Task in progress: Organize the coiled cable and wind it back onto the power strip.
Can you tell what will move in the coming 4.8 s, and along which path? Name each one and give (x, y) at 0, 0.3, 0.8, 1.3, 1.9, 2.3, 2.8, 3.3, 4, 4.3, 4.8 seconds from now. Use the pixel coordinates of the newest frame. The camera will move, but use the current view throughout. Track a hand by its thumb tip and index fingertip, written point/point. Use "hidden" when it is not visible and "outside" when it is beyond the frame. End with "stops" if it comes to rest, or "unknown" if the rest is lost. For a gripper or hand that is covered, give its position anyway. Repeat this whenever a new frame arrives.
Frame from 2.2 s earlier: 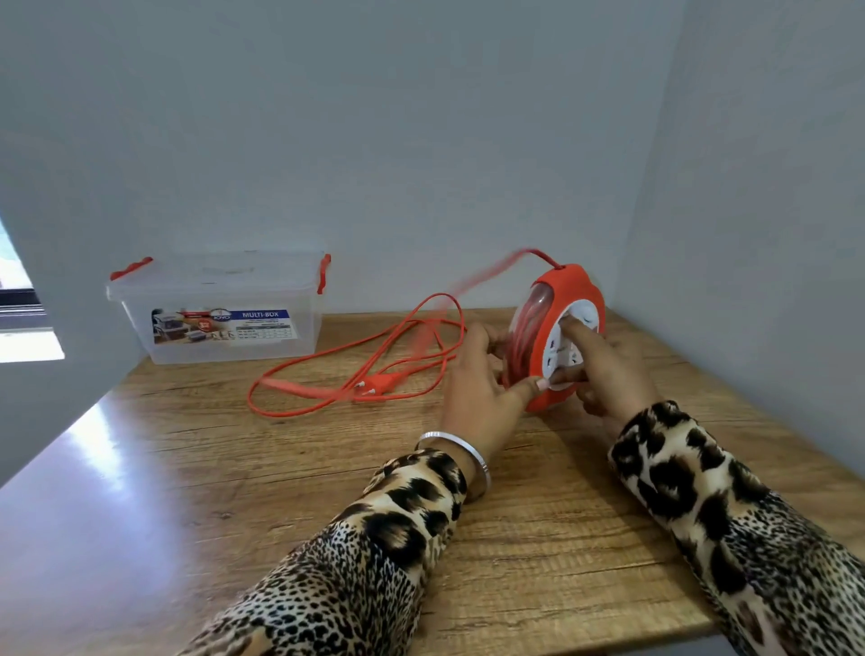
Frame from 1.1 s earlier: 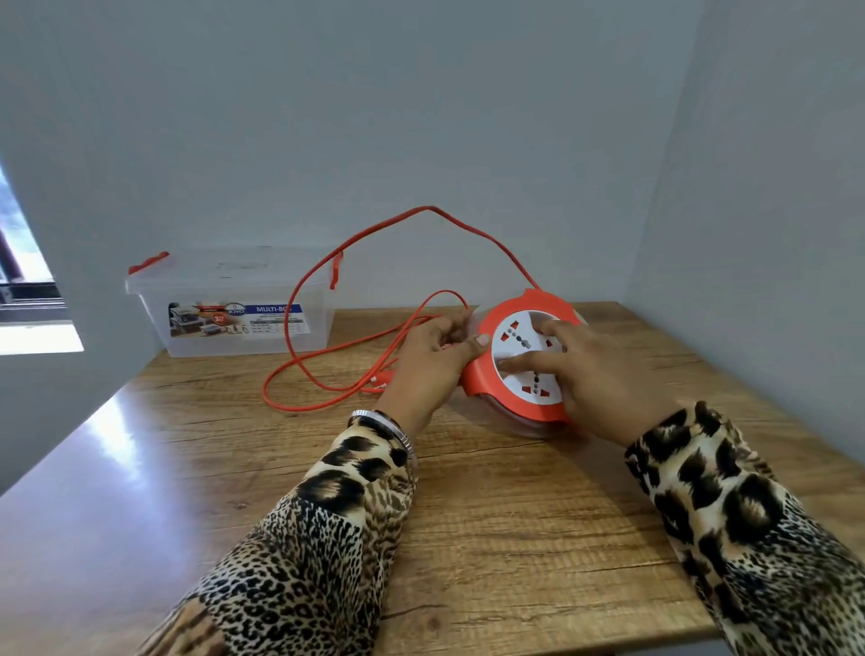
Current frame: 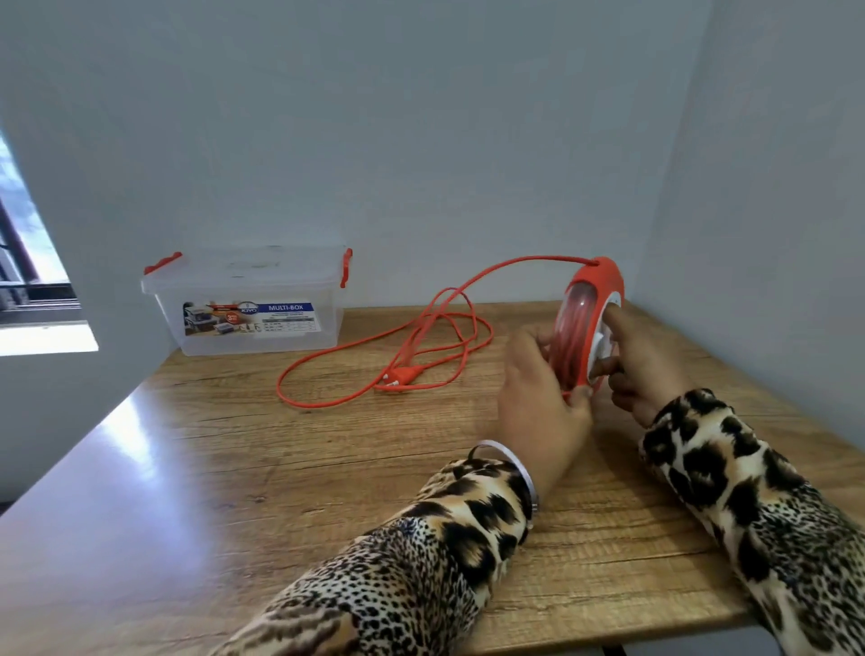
orange and white power strip reel with cable: (588, 329) (591, 331) (614, 338) (602, 378) (581, 383) (427, 401) (414, 398) (468, 316) (461, 329) stops
left hand: (590, 385)/(559, 342) (595, 400)/(558, 348) (388, 328)/(383, 320) (333, 414)/(340, 404) (251, 438)/(250, 433) (240, 445)/(255, 433) (209, 433)/(219, 416) (484, 379)/(476, 355) (417, 323)/(407, 297) (419, 318)/(424, 289) (430, 317)/(436, 281)
right hand: (602, 308)/(597, 337) (607, 310)/(603, 337) (609, 322)/(627, 307) (586, 373)/(596, 348) (559, 377)/(570, 358) (402, 391)/(428, 380) (395, 388)/(417, 372) (467, 309)/(492, 285) (507, 356)/(472, 334) (491, 365)/(445, 343) (495, 356)/(462, 357)

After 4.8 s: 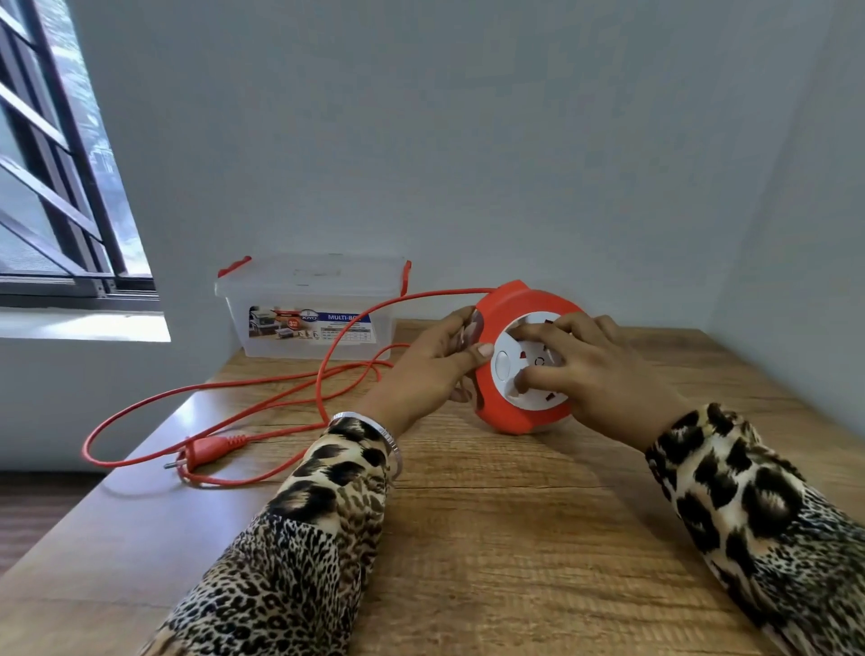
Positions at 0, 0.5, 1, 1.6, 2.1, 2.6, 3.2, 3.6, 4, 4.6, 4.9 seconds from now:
orange and white power strip reel with cable: (528, 358) (529, 357) (550, 350) (525, 349) (535, 350) (557, 344) (528, 349) (534, 348) (557, 335) (573, 335) (608, 354)
left hand: (493, 343)/(504, 307) (494, 346)/(497, 312) (523, 354)/(515, 317) (487, 348)/(475, 309) (500, 350)/(486, 300) (519, 366)/(499, 321) (482, 339)/(469, 299) (495, 335)/(490, 289) (520, 343)/(509, 295) (548, 349)/(526, 301) (506, 403)/(499, 380)
right hand: (558, 388)/(523, 387) (550, 380)/(517, 338) (556, 335)/(575, 335) (577, 376)/(541, 357) (552, 383)/(524, 332) (550, 355)/(547, 359) (561, 395)/(515, 366) (561, 376)/(510, 343) (538, 362)/(562, 309) (561, 333)/(590, 312) (597, 345)/(622, 318)

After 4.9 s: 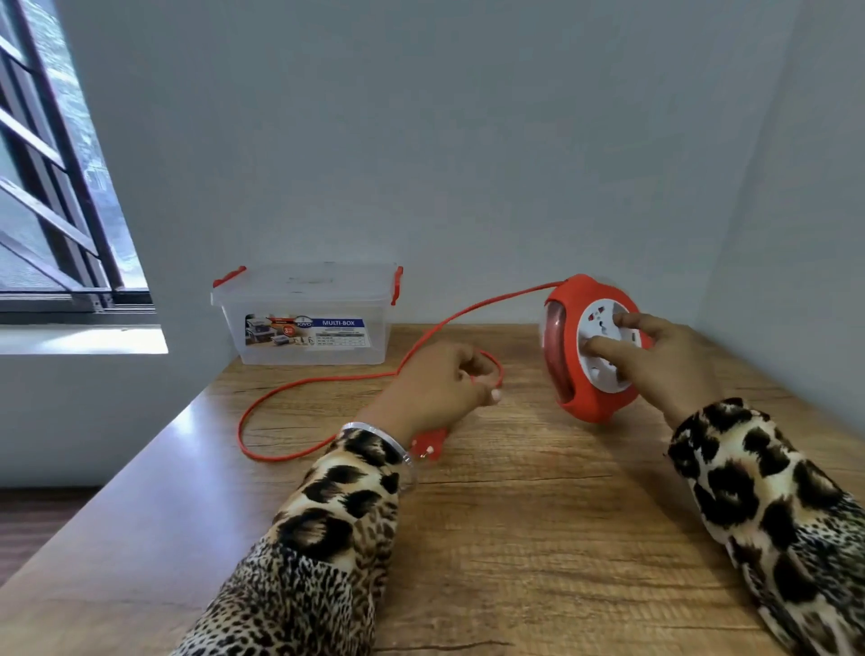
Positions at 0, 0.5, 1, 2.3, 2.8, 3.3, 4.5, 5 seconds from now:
orange and white power strip reel with cable: (595, 348) (613, 363) (579, 369) (434, 370) (423, 365) (448, 356) (455, 353) (464, 345)
left hand: (497, 398)/(490, 377) (378, 421)/(424, 400) (541, 408)/(524, 401) (388, 352)/(403, 344) (376, 364)/(391, 336) (411, 360)/(412, 318) (412, 340)/(402, 307) (417, 363)/(425, 310)
right hand: (582, 339)/(608, 313) (598, 345)/(623, 320) (560, 356)/(585, 319) (471, 402)/(434, 380) (424, 378)/(384, 346) (444, 389)/(431, 333) (493, 369)/(460, 350) (493, 369)/(451, 344)

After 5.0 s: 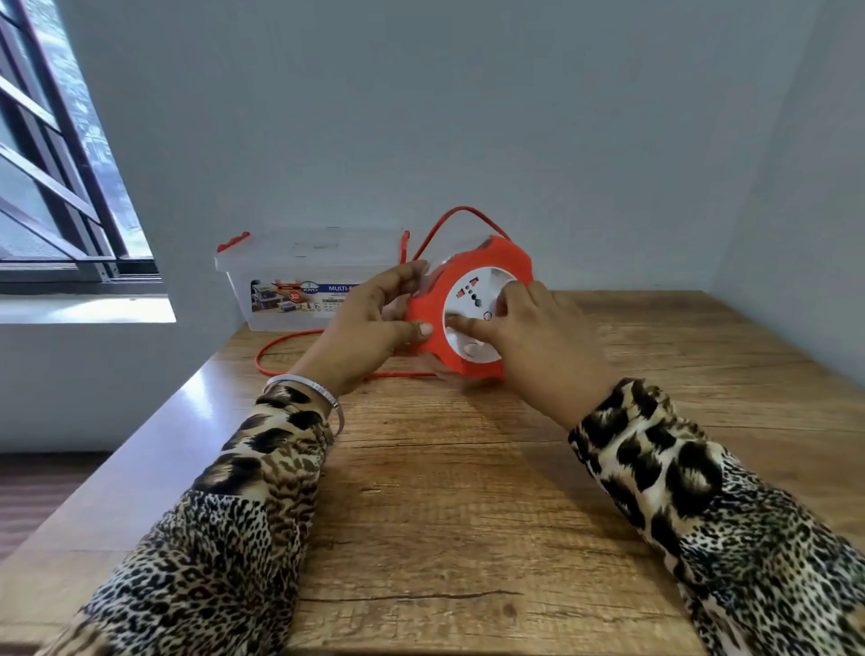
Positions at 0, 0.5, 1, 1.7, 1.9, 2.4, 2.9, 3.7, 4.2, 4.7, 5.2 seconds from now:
orange and white power strip reel with cable: (473, 308) (481, 301) (480, 307) (506, 305) (514, 308) (552, 396) (551, 430) (532, 343) (538, 310) (619, 327) (591, 353)
left hand: (425, 327)/(433, 273) (480, 363)/(445, 260) (451, 345)/(442, 253) (496, 353)/(465, 261) (508, 354)/(475, 269) (501, 389)/(516, 361) (493, 412)/(502, 403) (499, 350)/(491, 311) (543, 371)/(498, 315) (422, 369)/(425, 372) (538, 357)/(520, 361)
right hand: (502, 333)/(459, 307) (500, 350)/(473, 315) (495, 337)/(465, 300) (521, 286)/(518, 299) (531, 294)/(531, 313) (575, 384)/(534, 363) (596, 409)/(529, 425) (549, 361)/(500, 314) (533, 311)/(557, 267) (614, 343)/(597, 283) (583, 372)/(561, 311)

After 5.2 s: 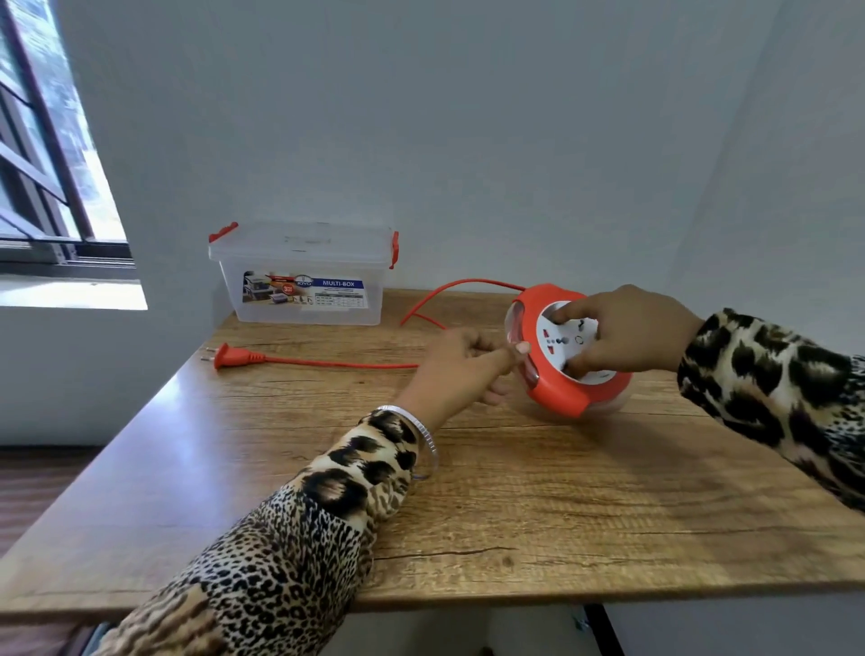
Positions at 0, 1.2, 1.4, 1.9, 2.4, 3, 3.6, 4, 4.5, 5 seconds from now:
orange and white power strip reel with cable: (568, 350) (492, 323) (490, 337) (496, 344) (500, 323) (509, 314) (503, 331) (502, 334) (512, 323) (519, 316)
left hand: (525, 352)/(507, 356) (455, 319)/(452, 306) (448, 319)/(457, 310) (455, 317)/(464, 306) (468, 320)/(460, 299) (478, 319)/(465, 287) (463, 320)/(463, 294) (467, 322)/(465, 302) (479, 328)/(458, 304) (501, 337)/(482, 306)
right hand: (561, 366)/(541, 313) (507, 319)/(512, 321) (527, 355)/(496, 334) (526, 346)/(462, 345) (489, 345)/(495, 294) (511, 310)/(517, 323) (544, 341)/(476, 347) (529, 343)/(474, 331) (502, 344)/(507, 290) (514, 303)/(527, 309)

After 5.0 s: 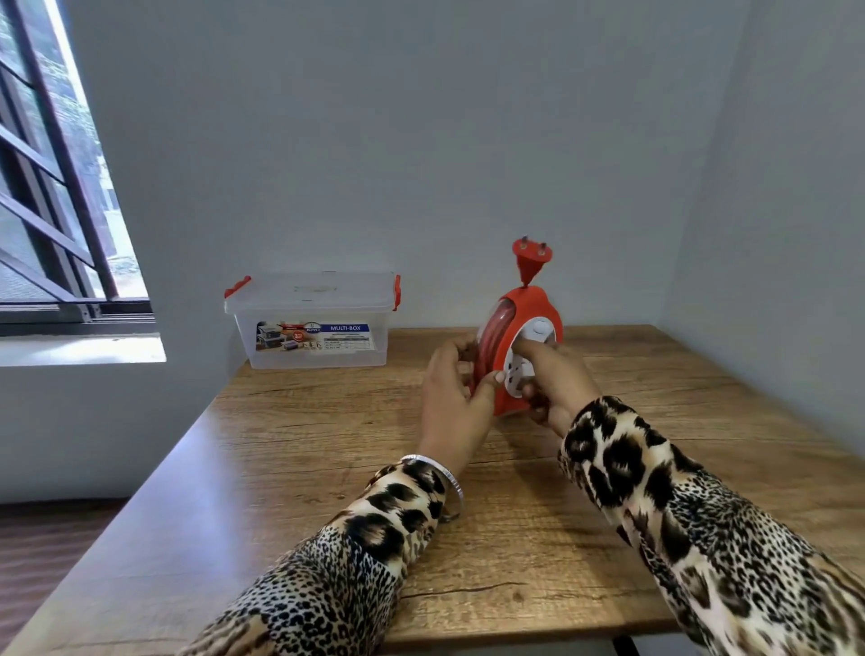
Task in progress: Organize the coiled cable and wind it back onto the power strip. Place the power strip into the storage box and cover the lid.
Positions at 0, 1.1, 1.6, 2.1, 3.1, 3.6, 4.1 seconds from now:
orange and white power strip reel with cable: (519, 350) (483, 370) (496, 358) (477, 362) (504, 370) stops
clear lidded storage box with red latches: (315, 319) (315, 319) (315, 319) (315, 319) (315, 319) (315, 319) (323, 370)
left hand: (501, 373)/(480, 344) (468, 396)/(457, 356) (481, 382)/(466, 346) (447, 380)/(441, 355) (439, 329)/(428, 337) (343, 326)/(338, 293) (317, 292)/(288, 292)
right hand: (511, 339)/(525, 343) (469, 359)/(485, 325) (485, 341)/(515, 327) (509, 367)/(550, 348) (482, 326)/(483, 311) (400, 300)/(398, 287) (391, 295)/(408, 299)

